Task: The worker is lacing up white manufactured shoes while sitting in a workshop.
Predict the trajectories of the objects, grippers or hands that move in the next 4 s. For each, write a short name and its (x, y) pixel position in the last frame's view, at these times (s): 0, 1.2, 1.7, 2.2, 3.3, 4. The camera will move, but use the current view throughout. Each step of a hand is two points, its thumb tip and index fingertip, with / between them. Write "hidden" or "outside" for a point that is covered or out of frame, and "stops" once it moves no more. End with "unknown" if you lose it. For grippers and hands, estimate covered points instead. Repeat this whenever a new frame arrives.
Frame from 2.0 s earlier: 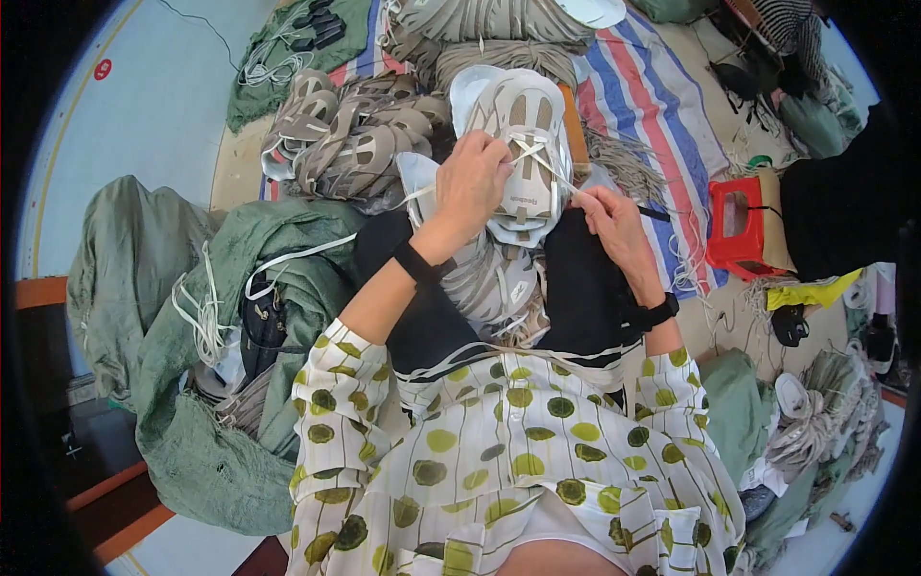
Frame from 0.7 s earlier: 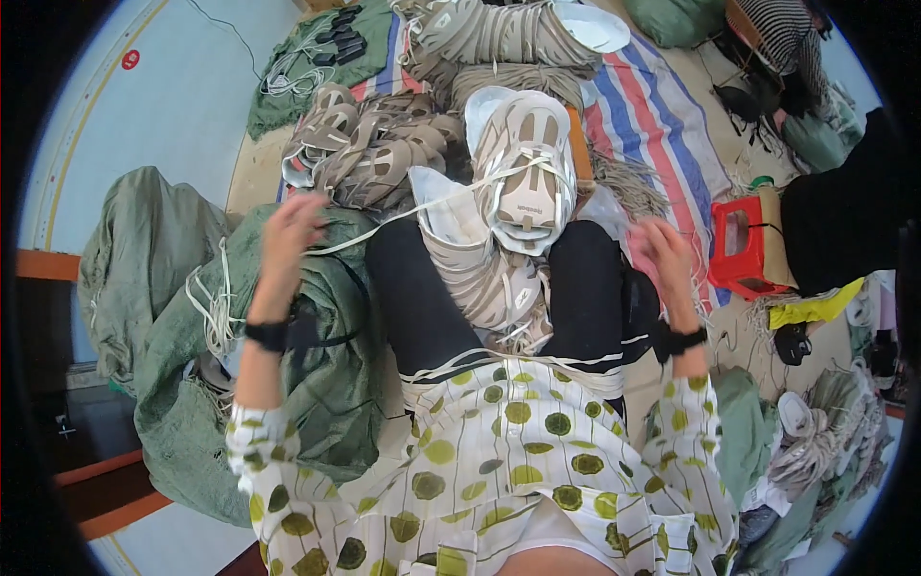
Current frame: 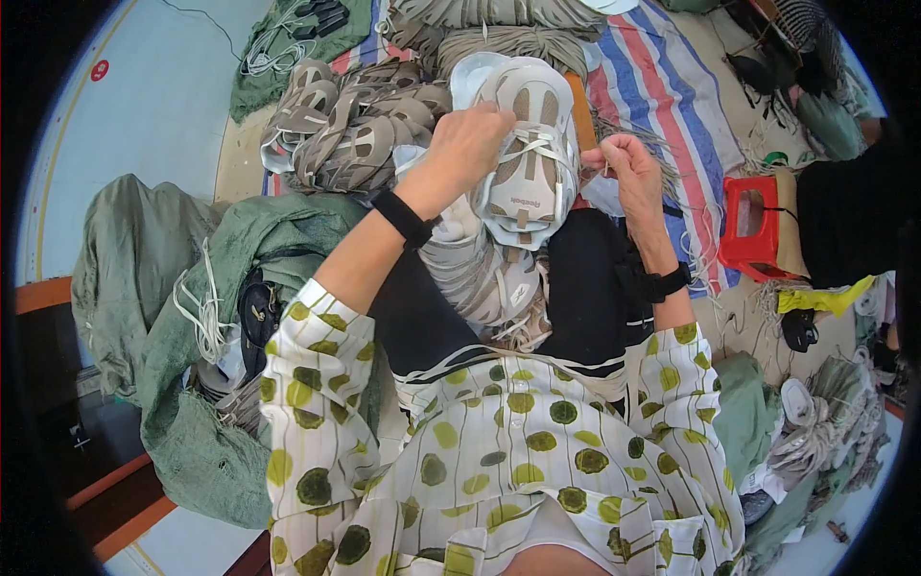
left hand: (497, 131)/(499, 126) (503, 150)/(499, 129) (534, 181)/(541, 166) (506, 151)/(510, 141) (503, 146)/(510, 132) (511, 149)/(516, 136)
right hand: (608, 145)/(602, 145) (555, 161)/(559, 134) (577, 166)/(580, 157) (571, 172)/(570, 162) (526, 173)/(531, 166) (584, 266)/(577, 276)

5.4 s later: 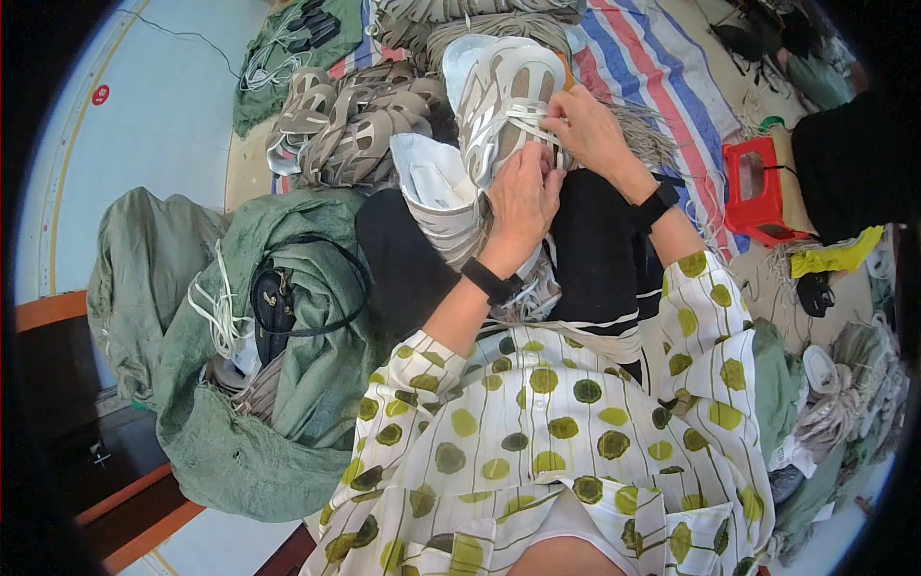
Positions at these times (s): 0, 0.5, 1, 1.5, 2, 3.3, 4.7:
left hand: (557, 174)/(545, 159) (547, 172)/(542, 158) (547, 176)/(542, 165) (407, 265)/(412, 248) (427, 277)/(436, 277) (495, 149)/(493, 129) (494, 108)/(486, 108)
right hand: (549, 113)/(558, 108) (550, 130)/(557, 127) (576, 143)/(573, 130) (566, 149)/(564, 155) (575, 139)/(585, 144) (543, 147)/(563, 135) (525, 230)/(526, 224)

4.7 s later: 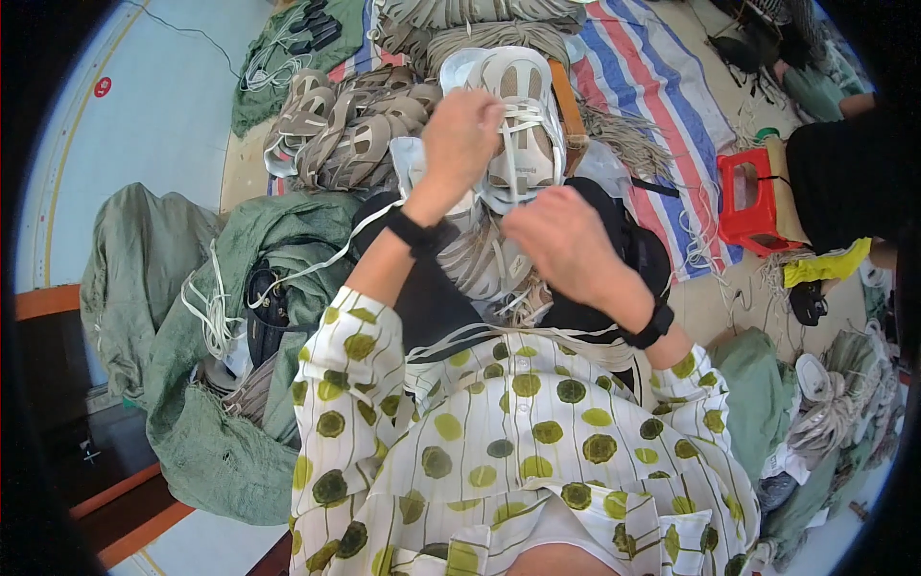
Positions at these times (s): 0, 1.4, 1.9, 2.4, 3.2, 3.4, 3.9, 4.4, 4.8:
left hand: (496, 115)/(488, 115) (148, 258)/(150, 245) (435, 138)/(434, 142) (479, 123)/(475, 126) (486, 144)/(481, 133) (482, 146)/(480, 133) (496, 142)/(496, 137) (547, 235)/(551, 225) (551, 264)/(553, 260)
right hand: (524, 237)/(525, 230) (655, 184)/(645, 179) (547, 128)/(554, 125) (550, 131)/(558, 140) (558, 145)/(561, 132) (562, 149)/(563, 138) (559, 145)/(562, 135) (563, 125)/(568, 122) (557, 144)/(549, 134)

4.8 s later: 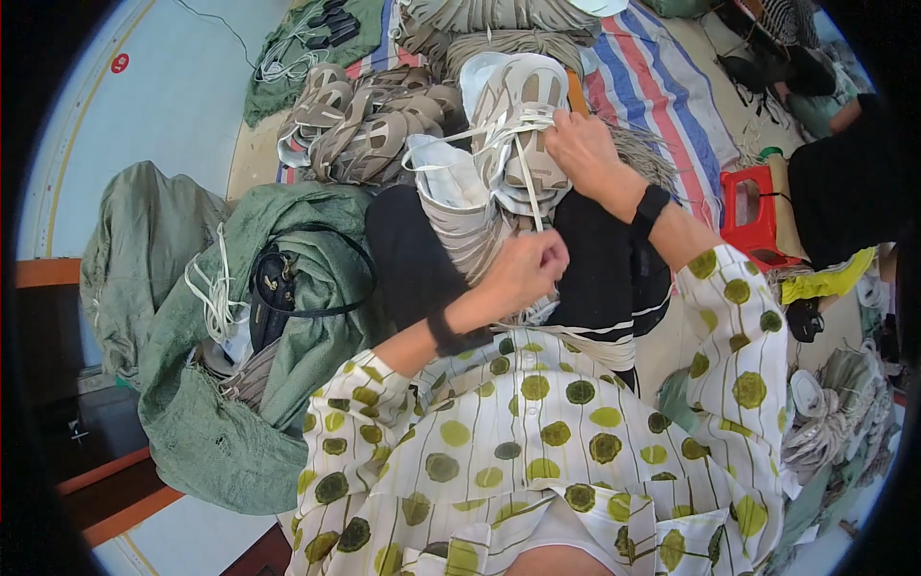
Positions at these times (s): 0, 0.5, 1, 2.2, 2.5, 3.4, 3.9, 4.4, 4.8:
beige and white shoe upper: (524, 132) (518, 138) (525, 152) (536, 130) (528, 126) stops
white shoelace: (521, 130) (517, 149) (531, 170) (547, 136) (539, 132) (526, 134) (534, 123) (536, 128) (537, 132)
left hand: (558, 265)/(559, 261) (490, 428)/(491, 420) (564, 534)/(559, 522) (515, 160)/(516, 145) (559, 202)/(548, 178) (309, 218)/(313, 205) (496, 149)/(489, 125) (508, 125)/(518, 104) (516, 139)/(514, 130)
right hand: (568, 150)/(561, 140) (517, 395)/(510, 395) (536, 363)/(554, 344) (694, 319)/(689, 309) (612, 183)/(608, 177) (558, 132)/(563, 128) (561, 101)/(559, 88) (559, 146)/(568, 139) (603, 161)/(605, 162)

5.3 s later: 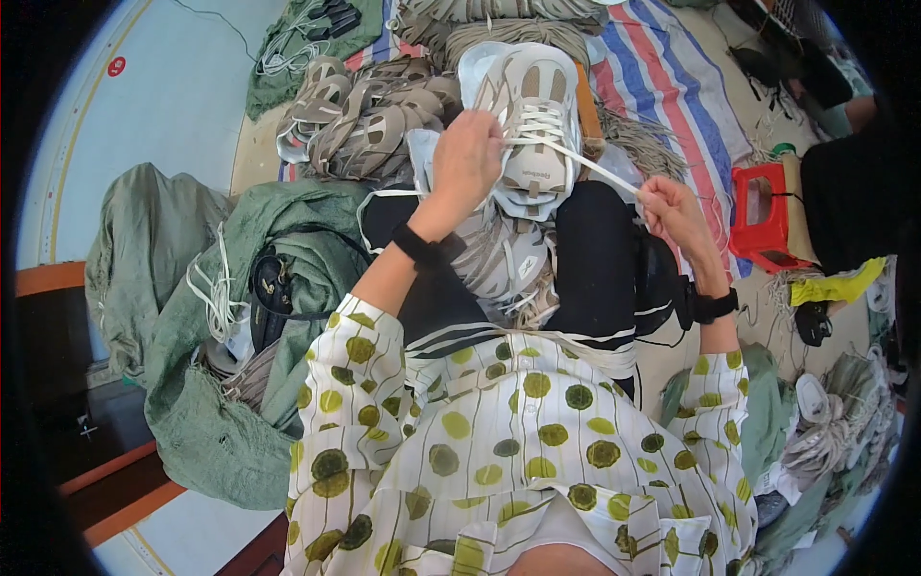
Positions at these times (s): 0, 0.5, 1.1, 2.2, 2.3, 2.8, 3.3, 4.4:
left hand: (504, 147)/(500, 140) (524, 144)/(517, 137) (265, 125)/(283, 103) (447, 156)/(449, 159) (469, 144)/(469, 147) (506, 137)/(507, 131) (504, 143)/(496, 140) (513, 166)/(526, 150)
right hand: (635, 194)/(637, 204) (550, 297)/(562, 294) (718, 250)/(707, 243) (611, 169)/(606, 178) (604, 163)/(599, 173) (579, 152)/(583, 172) (564, 149)/(577, 161) (573, 171)/(574, 155)

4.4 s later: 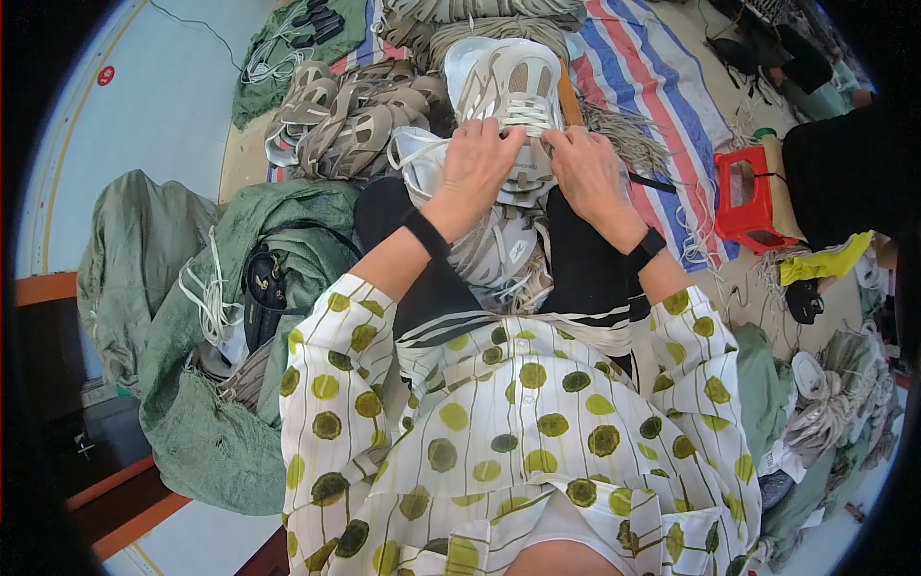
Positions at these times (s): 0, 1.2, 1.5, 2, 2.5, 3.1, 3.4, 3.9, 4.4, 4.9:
white shoelace: (524, 117) (515, 123) (514, 118) (513, 121) (514, 119) (507, 118) (508, 123) (500, 123) (498, 112) (528, 115)
left hand: (499, 152)/(510, 136) (529, 240)/(529, 244) (519, 199)/(519, 202) (521, 172)/(522, 175) (518, 170)/(520, 170) (525, 182)/(525, 183) (508, 166)/(509, 167) (519, 186)/(519, 187) (495, 149)/(494, 145) (515, 129)/(513, 128)
right hand: (557, 155)/(557, 139) (537, 178)/(530, 172) (549, 141)/(547, 131) (540, 136)/(543, 134) (550, 136)/(556, 135) (542, 131)/(546, 129) (547, 138)/(550, 136) (533, 134)/(532, 124) (506, 94)/(510, 93) (543, 82)/(540, 86)

